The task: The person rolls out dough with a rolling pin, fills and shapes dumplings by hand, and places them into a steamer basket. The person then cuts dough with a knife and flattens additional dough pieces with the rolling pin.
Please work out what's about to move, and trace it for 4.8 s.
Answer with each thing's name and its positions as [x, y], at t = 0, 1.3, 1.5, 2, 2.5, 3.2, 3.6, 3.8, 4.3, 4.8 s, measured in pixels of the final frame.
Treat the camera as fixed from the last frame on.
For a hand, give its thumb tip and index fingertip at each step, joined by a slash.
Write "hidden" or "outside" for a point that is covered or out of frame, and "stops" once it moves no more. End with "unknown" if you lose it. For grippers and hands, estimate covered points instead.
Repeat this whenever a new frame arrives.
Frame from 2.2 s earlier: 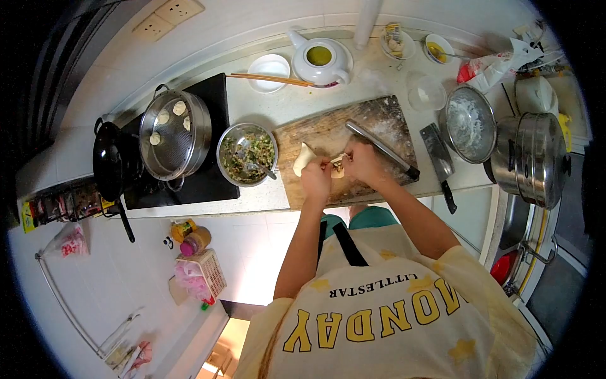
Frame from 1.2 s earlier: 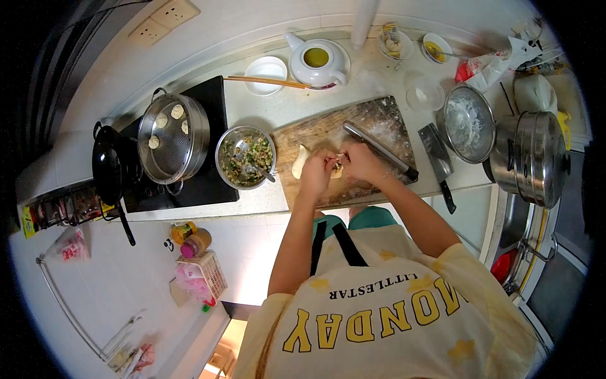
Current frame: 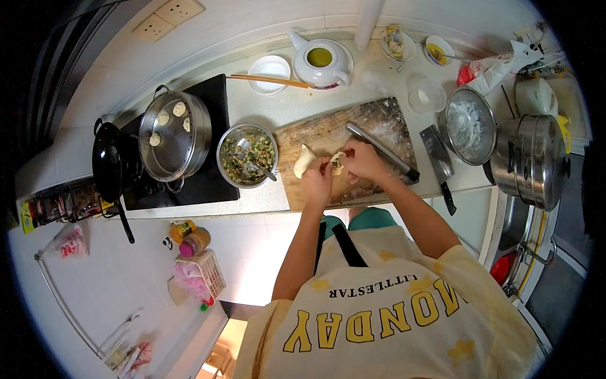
left hand: [331, 163]/[328, 161] [331, 157]/[328, 154] [329, 164]/[326, 161] [325, 161]/[322, 160] [328, 161]/[327, 156] [328, 157]/[325, 154] [325, 163]/[321, 160] [326, 162]/[324, 158] [326, 155]/[324, 153] [322, 153]/[322, 151]
right hand: [343, 156]/[346, 158] [337, 156]/[341, 153] [337, 156]/[342, 153] [333, 162]/[339, 155] [337, 158]/[340, 155] [337, 156]/[338, 152] [333, 157]/[337, 156] [334, 156]/[337, 153] [334, 154]/[332, 148] [332, 153]/[333, 148]

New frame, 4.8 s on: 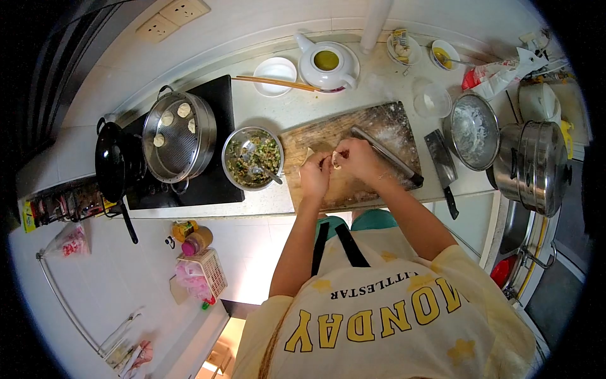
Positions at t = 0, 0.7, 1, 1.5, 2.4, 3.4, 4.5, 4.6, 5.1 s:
pleated dumpling: [335, 160] [335, 159] [332, 160] [333, 160] [331, 161] [333, 163] [336, 162] [335, 162] [356, 182]
left hand: [328, 157]/[327, 155] [335, 166]/[330, 164] [332, 171]/[330, 167] [331, 171]/[328, 166] [328, 172]/[323, 165] [326, 164]/[325, 160] [336, 168]/[332, 160] [336, 169]/[334, 161] [347, 200]/[350, 179]
right hand: [337, 157]/[338, 152] [336, 158]/[343, 153] [335, 161]/[341, 154] [338, 159]/[342, 153] [332, 159]/[335, 155] [337, 158]/[335, 155] [342, 154]/[345, 151] [349, 151]/[350, 152] [359, 152]/[341, 174]

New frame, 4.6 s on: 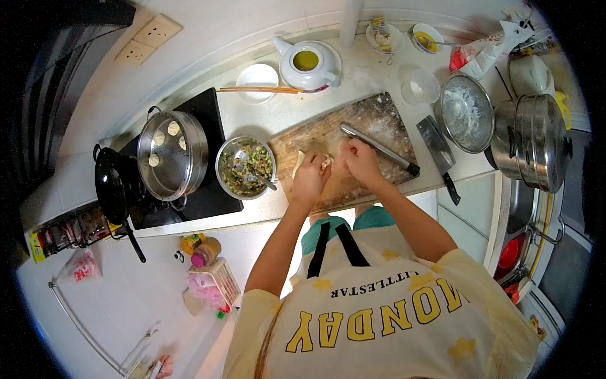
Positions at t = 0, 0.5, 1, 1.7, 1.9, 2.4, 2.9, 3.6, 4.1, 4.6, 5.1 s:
pleated dumpling: [327, 162] [343, 186] [336, 235] [369, 286] [370, 294] [325, 274] [328, 273] [312, 303] [343, 350] outside [167, 269]
left hand: [328, 169]/[325, 161] [336, 203]/[335, 182] [341, 264]/[344, 251] [360, 302]/[344, 302] [354, 317]/[348, 328] [337, 301]/[308, 296] [348, 308]/[330, 291] [335, 316]/[285, 300] [363, 356]/[331, 349] [323, 371]/outside [180, 282]/[151, 282]
right hand: [339, 149]/[341, 150] [343, 153]/[327, 177] [323, 200]/[314, 214] [429, 289]/[348, 268] [422, 285]/[346, 270] [339, 204]/[282, 245] [314, 196]/[285, 244] [324, 293]/[286, 288] [371, 352]/[346, 331] outside/[284, 366] [158, 238]/[153, 253]

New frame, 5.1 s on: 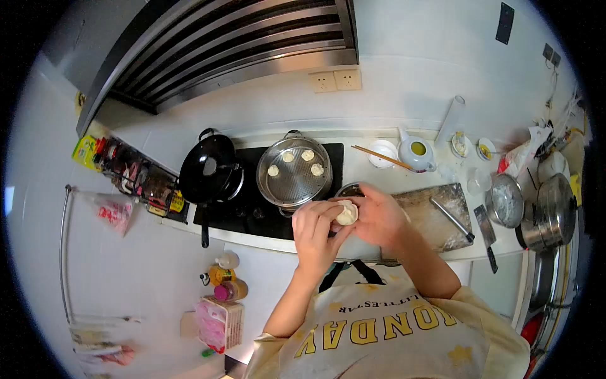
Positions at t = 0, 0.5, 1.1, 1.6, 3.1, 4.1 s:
pleated dumpling: [347, 212] [324, 209] [304, 201] [277, 186] stops
lump of dough: [401, 221] [401, 221] [401, 221] [401, 221] [405, 218] [430, 228]
cleaver with black handle: [486, 231] [486, 231] [486, 231] [486, 231] [485, 227] [457, 219]
left hand: [353, 226]/[343, 207] [322, 219]/[320, 202] [308, 211]/[303, 193] [277, 189]/[276, 179] [410, 227]/[402, 209] [432, 232]/[427, 225]
right hand: [362, 183]/[331, 200] [335, 187]/[315, 194] [340, 199]/[326, 212] [412, 241]/[398, 244] [488, 245]/[497, 237] [471, 234]/[473, 237]

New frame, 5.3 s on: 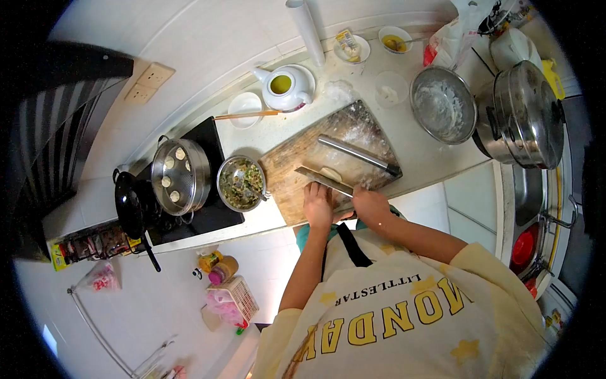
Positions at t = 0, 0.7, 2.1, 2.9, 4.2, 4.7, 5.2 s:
lump of dough: [319, 189] [300, 189] stops
small dough piece (wrapper): [331, 173] [336, 177] [353, 162] stops
steel rolling pin: [360, 154] [360, 154] [357, 165] [358, 170] [378, 148] [356, 152] [359, 173]
cleaver with black handle: [329, 182] [403, 155] [410, 140] stops
left hand: [327, 193]/[327, 184] [333, 183]/[335, 168] [344, 165]/[332, 145] [346, 174]/[332, 155] [348, 178]/[347, 174] [344, 148]/[329, 128] [355, 188]/[341, 167]
right hand: [358, 202]/[362, 198] [411, 175]/[421, 171] [367, 170]/[366, 151] [362, 173]/[368, 147] [392, 152]/[391, 142] [357, 147]/[360, 124] [367, 189]/[368, 165]

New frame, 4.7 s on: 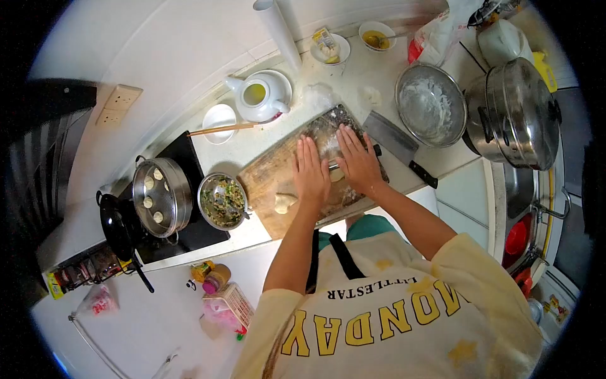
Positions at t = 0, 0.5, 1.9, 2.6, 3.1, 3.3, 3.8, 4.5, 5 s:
small dough piece (wrapper): [336, 173] [334, 171] [325, 199] [309, 197] [303, 202] [311, 201] [298, 180] [334, 165] [328, 167]
steel rolling pin: [339, 162] [343, 185] [336, 149] [340, 132] stops
left hand: [326, 159]/[308, 139] [340, 201]/[324, 180] [316, 193]/[319, 190] [305, 202]/[302, 190] [298, 195]/[301, 191] [300, 195]/[305, 192] [307, 186]/[298, 172] [325, 170]/[320, 159] [317, 165]/[312, 155]
right hand: [340, 158]/[342, 133] [353, 201]/[352, 176] [355, 143]/[350, 131] [364, 98]/[364, 98] [355, 117]/[349, 113] [344, 159]/[338, 148] [346, 186]/[342, 165] [345, 167]/[340, 152] [336, 163]/[334, 160]

